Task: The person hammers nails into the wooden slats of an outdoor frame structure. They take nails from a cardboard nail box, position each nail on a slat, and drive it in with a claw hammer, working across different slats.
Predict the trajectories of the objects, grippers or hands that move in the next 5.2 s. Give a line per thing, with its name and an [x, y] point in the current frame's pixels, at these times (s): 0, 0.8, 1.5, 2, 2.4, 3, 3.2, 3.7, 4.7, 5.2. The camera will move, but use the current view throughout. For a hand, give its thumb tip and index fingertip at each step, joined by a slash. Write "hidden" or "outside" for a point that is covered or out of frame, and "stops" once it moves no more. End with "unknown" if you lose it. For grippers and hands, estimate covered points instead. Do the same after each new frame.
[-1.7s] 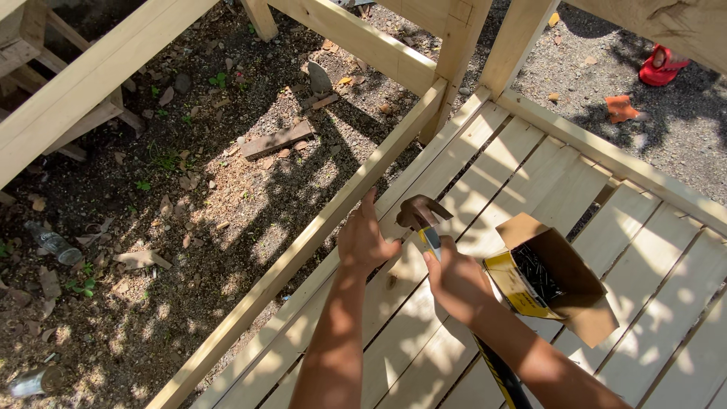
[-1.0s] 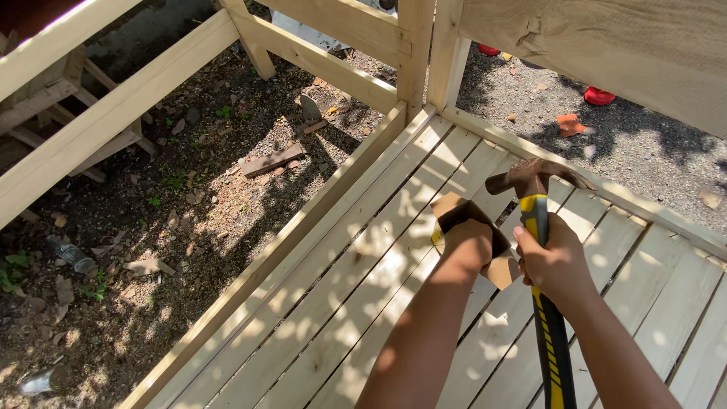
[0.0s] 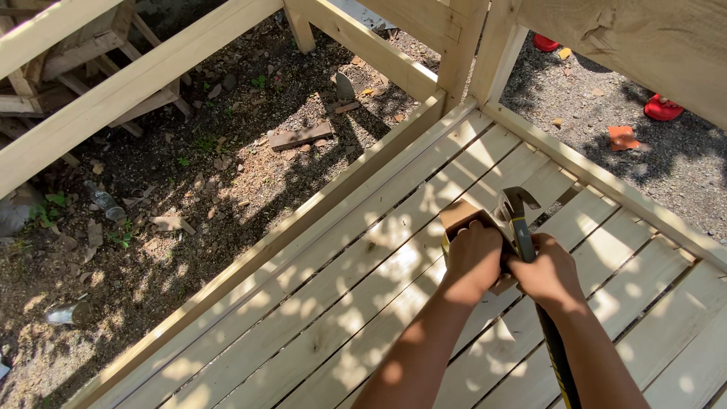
claw hammer with yellow and black handle: [536, 290] [424, 271] [387, 269] [373, 359] [354, 372] stops
yellow cardboard nail box: [477, 242] [374, 230] [370, 237] stops
small steel nail: hidden hidden [302, 266] [274, 277] hidden hidden hidden hidden hidden hidden
left hand: [495, 251]/[492, 246] [377, 242]/[370, 219] [300, 271]/[306, 257] [276, 272]/[278, 262] [271, 257]/[270, 257] [270, 270]/[271, 270] [270, 269]/[271, 268] stops
right hand: [510, 254]/[529, 241] [416, 238]/[428, 222] [374, 227]/[380, 224] [357, 361]/[354, 339] [327, 300]/[335, 290] [320, 298]/[326, 296] [286, 322]/[293, 320] [349, 258]/[351, 253] [295, 248]/[302, 244] [281, 259]/[271, 256]

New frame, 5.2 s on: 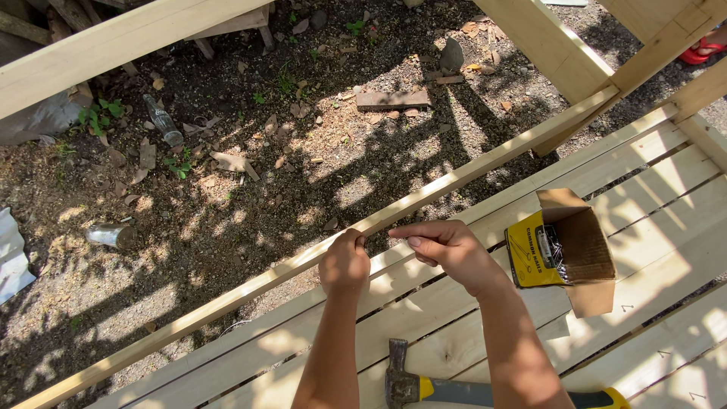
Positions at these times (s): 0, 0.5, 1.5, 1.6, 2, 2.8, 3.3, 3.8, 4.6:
claw hammer with yellow and black handle: [486, 394] [486, 394] [486, 394] [486, 394] [486, 394] [473, 349] [460, 354] [447, 348] [445, 346]
small steel nail: hidden [372, 240] [365, 234] [367, 232] [362, 278] [368, 278] [368, 277] [376, 279] [376, 275]
left hand: [359, 237]/[359, 237] [364, 236]/[365, 235] [367, 235]/[354, 221] [368, 232]/[351, 216] [369, 275]/[366, 276] [371, 278]/[366, 277] [372, 278]/[365, 278] [378, 281]/[375, 282] [378, 277]/[373, 279]
right hand: [406, 242]/[389, 234] [381, 237]/[380, 230] [373, 236]/[374, 234] [375, 235]/[376, 233] [412, 315]/[411, 298] [449, 311]/[446, 320] [435, 312]/[450, 317] [420, 306]/[439, 283] [418, 304]/[436, 282]

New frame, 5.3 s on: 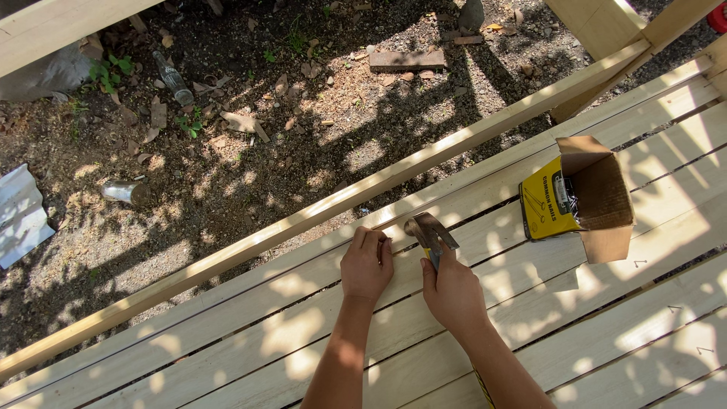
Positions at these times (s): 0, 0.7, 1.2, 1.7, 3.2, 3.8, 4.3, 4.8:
right hand: [425, 261]/[443, 244] [423, 264]/[439, 247] [428, 260]/[442, 250] [417, 274]/[429, 252] [425, 270]/[438, 262] [423, 268]/[436, 249] [427, 276]/[443, 265] [426, 273]/[440, 261]

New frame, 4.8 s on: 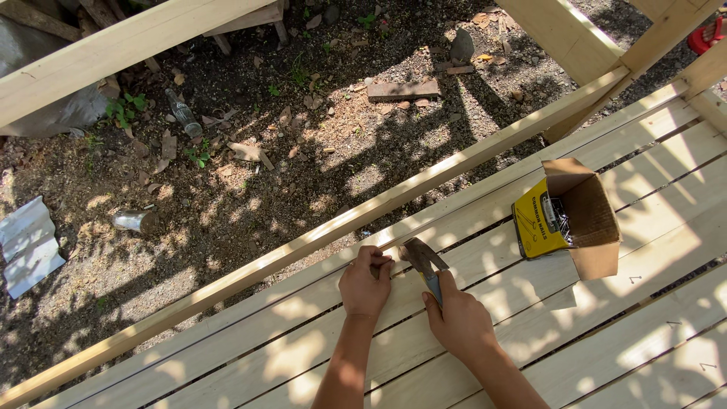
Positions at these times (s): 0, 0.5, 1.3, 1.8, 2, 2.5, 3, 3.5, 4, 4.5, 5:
claw hammer with yellow and black handle: [454, 316] [453, 311] [459, 313] [461, 320] [448, 309] [484, 301] [475, 303] [489, 305] [501, 300] [512, 300] [511, 314]
small steel nail: hidden hidden hidden hidden hidden hidden hidden hidden [403, 269] [396, 284] [400, 287]
left hand: [388, 262]/[379, 256] [390, 261]/[380, 255] [394, 263]/[383, 254] [370, 274]/[369, 266] [369, 279]/[368, 269] [531, 236]/[536, 226] [558, 234]/[545, 214] [572, 237]/[572, 227] [396, 268]/[397, 248] [396, 281]/[393, 277] [400, 285]/[399, 287]
right hand: [427, 294]/[441, 282] [426, 289]/[438, 285] [427, 291]/[446, 282] [429, 296]/[448, 291] [420, 284]/[437, 286] [465, 302]/[472, 288] [492, 276]/[499, 260] [465, 271]/[472, 256] [476, 272]/[488, 264] [484, 270]/[491, 268] [471, 282]/[479, 277]

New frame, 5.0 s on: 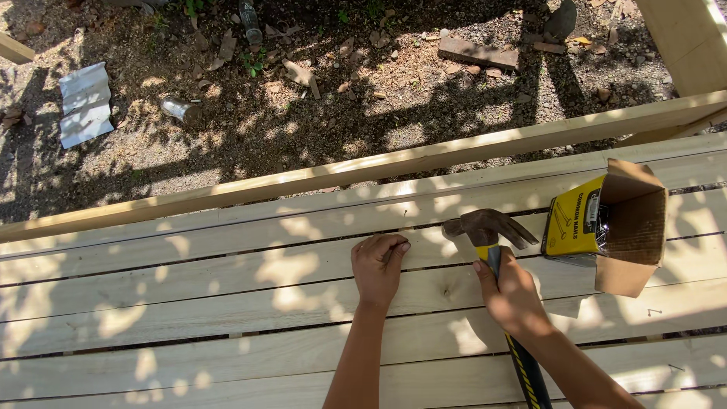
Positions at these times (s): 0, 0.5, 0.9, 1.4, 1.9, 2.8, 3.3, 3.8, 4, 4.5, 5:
claw hammer with yellow and black handle: [505, 307] [504, 308] [504, 308] [504, 309] [493, 311] [495, 313] [511, 312] [668, 342] [657, 350] [642, 345] [646, 339]
left hand: [406, 244]/[404, 246] [407, 246]/[404, 247] [408, 245]/[405, 247] [411, 249]/[407, 248] [413, 252]/[408, 250] [387, 263]/[387, 238] [389, 254]/[389, 231] [597, 217]/[622, 209] [597, 209]/[607, 197] [555, 227]/[558, 216] [585, 215]/[585, 205]
right hand: [478, 264]/[487, 262] [476, 263]/[486, 260] [477, 263]/[489, 259] [476, 265]/[486, 262] [456, 285]/[471, 281] [458, 280]/[466, 268] [477, 276]/[489, 270] [672, 286]/[667, 291] [666, 295]/[660, 298] [645, 291]/[635, 295] [661, 285]/[649, 282]

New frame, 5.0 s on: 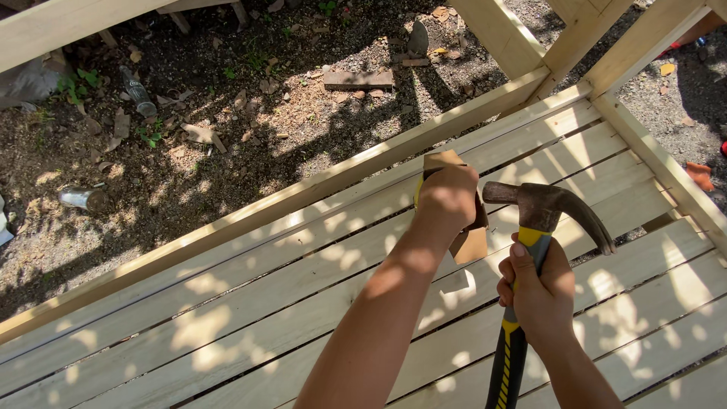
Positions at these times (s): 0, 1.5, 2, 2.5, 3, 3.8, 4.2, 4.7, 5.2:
claw hammer with yellow and black handle: [520, 290] [441, 324] [439, 325] [440, 325] [440, 325] [431, 343] [431, 340] [438, 321] [539, 290]
left hand: [464, 198]/[463, 190] [339, 304]/[329, 291] [340, 303]/[333, 293] [343, 306]/[330, 284] [345, 306]/[335, 288] [349, 306]/[332, 298] [329, 320]/[315, 298] [314, 306]/[307, 286] [452, 197]/[455, 196]
right hand: [516, 242]/[511, 241] [410, 306]/[420, 299] [407, 306]/[418, 292] [407, 307]/[421, 295] [409, 306]/[423, 295] [392, 335]/[401, 327] [392, 333]/[403, 315] [405, 305]/[410, 294] [532, 236]/[528, 242]

